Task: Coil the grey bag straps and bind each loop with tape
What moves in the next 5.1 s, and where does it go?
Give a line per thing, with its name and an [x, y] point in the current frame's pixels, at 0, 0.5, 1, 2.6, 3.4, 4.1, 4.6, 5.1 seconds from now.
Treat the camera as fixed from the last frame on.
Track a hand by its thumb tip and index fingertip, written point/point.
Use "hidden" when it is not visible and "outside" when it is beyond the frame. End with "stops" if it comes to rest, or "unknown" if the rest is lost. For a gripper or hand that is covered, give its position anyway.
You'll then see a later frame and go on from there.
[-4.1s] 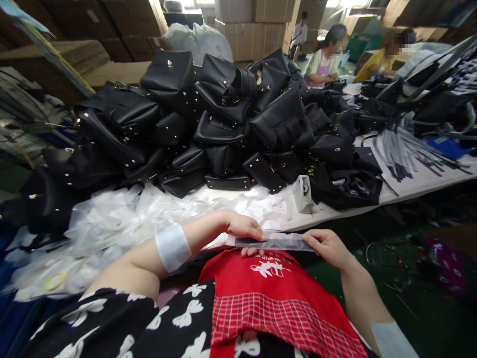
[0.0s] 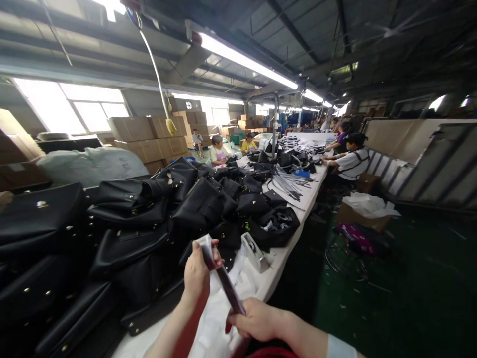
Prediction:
grey bag strap: [216, 268] [234, 284] [233, 279] outside [262, 298] [260, 313] [254, 333] [251, 332]
left hand: [203, 246]/[221, 250] [232, 264]/[240, 295] [218, 262]/[230, 271] [195, 355]/outside [254, 278]/[256, 290] [249, 294]/[254, 299] [240, 314]/[246, 317] [238, 312]/[243, 316]
right hand: [229, 315]/[228, 328] [246, 271]/[255, 283] [234, 280]/[231, 278] [250, 312]/[256, 316] [279, 250]/[278, 253] [262, 273]/[257, 276] [260, 300]/[256, 301] [259, 299]/[256, 301]

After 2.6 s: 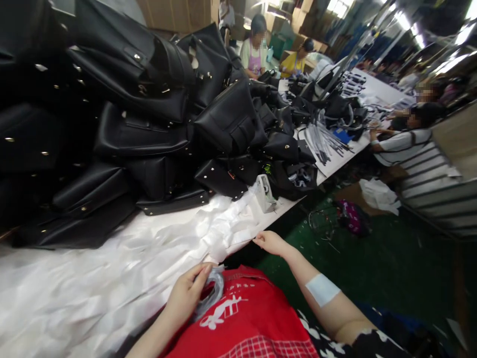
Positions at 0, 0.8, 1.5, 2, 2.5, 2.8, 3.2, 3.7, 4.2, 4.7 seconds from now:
grey bag strap: [209, 292] [277, 242] [273, 253] [264, 264] [261, 263] [260, 262] [258, 262] stops
left hand: [213, 267]/[219, 269] [275, 225]/[269, 231] [268, 236]/[267, 239] [255, 247]/[256, 248] [253, 245]/[253, 246] [252, 244]/[252, 245] stops
right hand: [254, 241]/[258, 245] [289, 202]/[287, 204] [271, 216]/[265, 216] [258, 231]/[254, 230] [257, 230]/[255, 230] [258, 232]/[254, 231] [258, 235]/[253, 231] [254, 229]/[253, 230] [257, 236]/[252, 230] [257, 234]/[252, 230]

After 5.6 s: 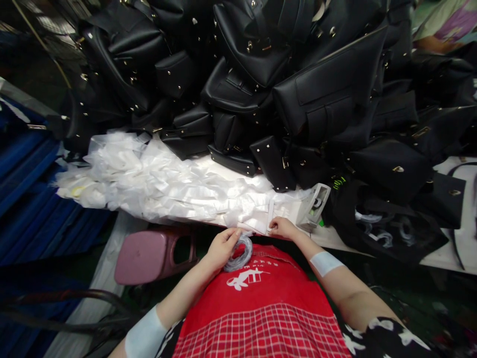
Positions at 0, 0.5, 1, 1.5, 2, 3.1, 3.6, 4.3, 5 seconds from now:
grey bag strap: [238, 253] [237, 253] [236, 253] [236, 254] [238, 256] [254, 239] [251, 236] [251, 227] [250, 232]
tan-backed paper strip: [271, 214] [271, 214] [271, 214] [271, 214] [279, 202] [286, 198] [256, 219] [257, 242] [266, 227]
left hand: [243, 231]/[247, 233] [242, 232]/[246, 234] [241, 233]/[245, 235] [240, 234]/[245, 236] [243, 234]/[247, 235] [264, 222]/[265, 228] [254, 214]/[257, 224] [254, 234]/[255, 229] [263, 229]/[261, 233]
right hand: [270, 234]/[270, 229] [270, 234]/[271, 229] [269, 235]/[271, 229] [267, 232]/[270, 229] [288, 208]/[286, 208] [300, 200]/[301, 204] [280, 217]/[281, 221] [262, 240]/[261, 235] [277, 230]/[275, 226]

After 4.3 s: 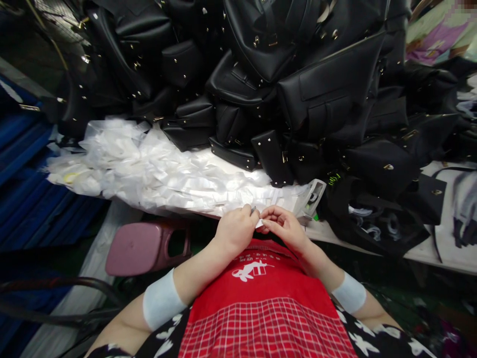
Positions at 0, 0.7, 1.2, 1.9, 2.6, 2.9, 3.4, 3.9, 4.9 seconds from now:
grey bag strap: [252, 214] [251, 217] [250, 220] [232, 197] [222, 207] [223, 208] [224, 196] [203, 185] [228, 210]
tan-backed paper strip: [259, 222] [265, 209] [267, 206] [268, 187] [256, 207] [258, 209] [258, 190] [276, 194] [276, 194]
white paper band: hidden hidden hidden hidden hidden hidden hidden [269, 207] [233, 210]
left hand: [254, 220]/[255, 216] [263, 214]/[261, 219] [267, 197]/[255, 213] [250, 180]/[247, 189] [249, 201]/[248, 209] [251, 200]/[247, 209] [244, 183]/[240, 191] [218, 168]/[213, 176] [234, 186]/[239, 197]
right hand: [263, 223]/[262, 219] [278, 215]/[275, 212] [275, 218]/[271, 205] [270, 188]/[269, 194] [250, 204]/[253, 206] [251, 205]/[254, 207] [265, 190]/[263, 190] [274, 199]/[277, 193] [244, 213]/[239, 209]

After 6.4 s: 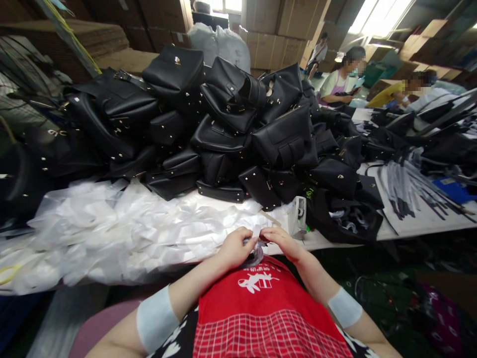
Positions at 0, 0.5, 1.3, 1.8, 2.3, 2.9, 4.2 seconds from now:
grey bag strap: [253, 253] [257, 250] [252, 238] [264, 241] [270, 237] [262, 229] [341, 226]
white paper band: [256, 233] [254, 238] [256, 225] [265, 233] [270, 230] [263, 224] [341, 224]
left hand: [257, 238]/[256, 244] [262, 243]/[257, 235] [259, 225]/[254, 219] [268, 233]/[263, 226] [273, 231]/[266, 225] [266, 227]/[261, 221] [292, 236]/[287, 229]
right hand: [260, 234]/[264, 245] [259, 240]/[260, 243] [296, 220]/[293, 212] [300, 223]/[300, 226] [300, 236]/[300, 242] [268, 230]/[267, 239] [335, 228]/[336, 230]

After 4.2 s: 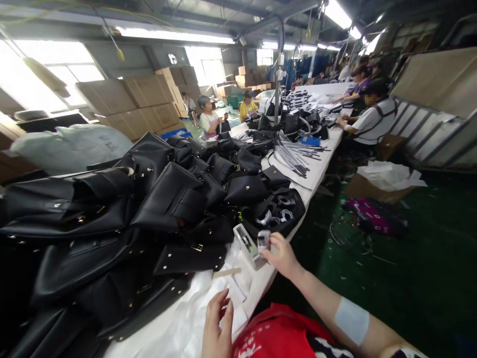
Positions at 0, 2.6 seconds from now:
black fabric tote bag: [277, 215] [271, 206]
left hand: [231, 304]/[229, 293] [253, 206]/[249, 213]

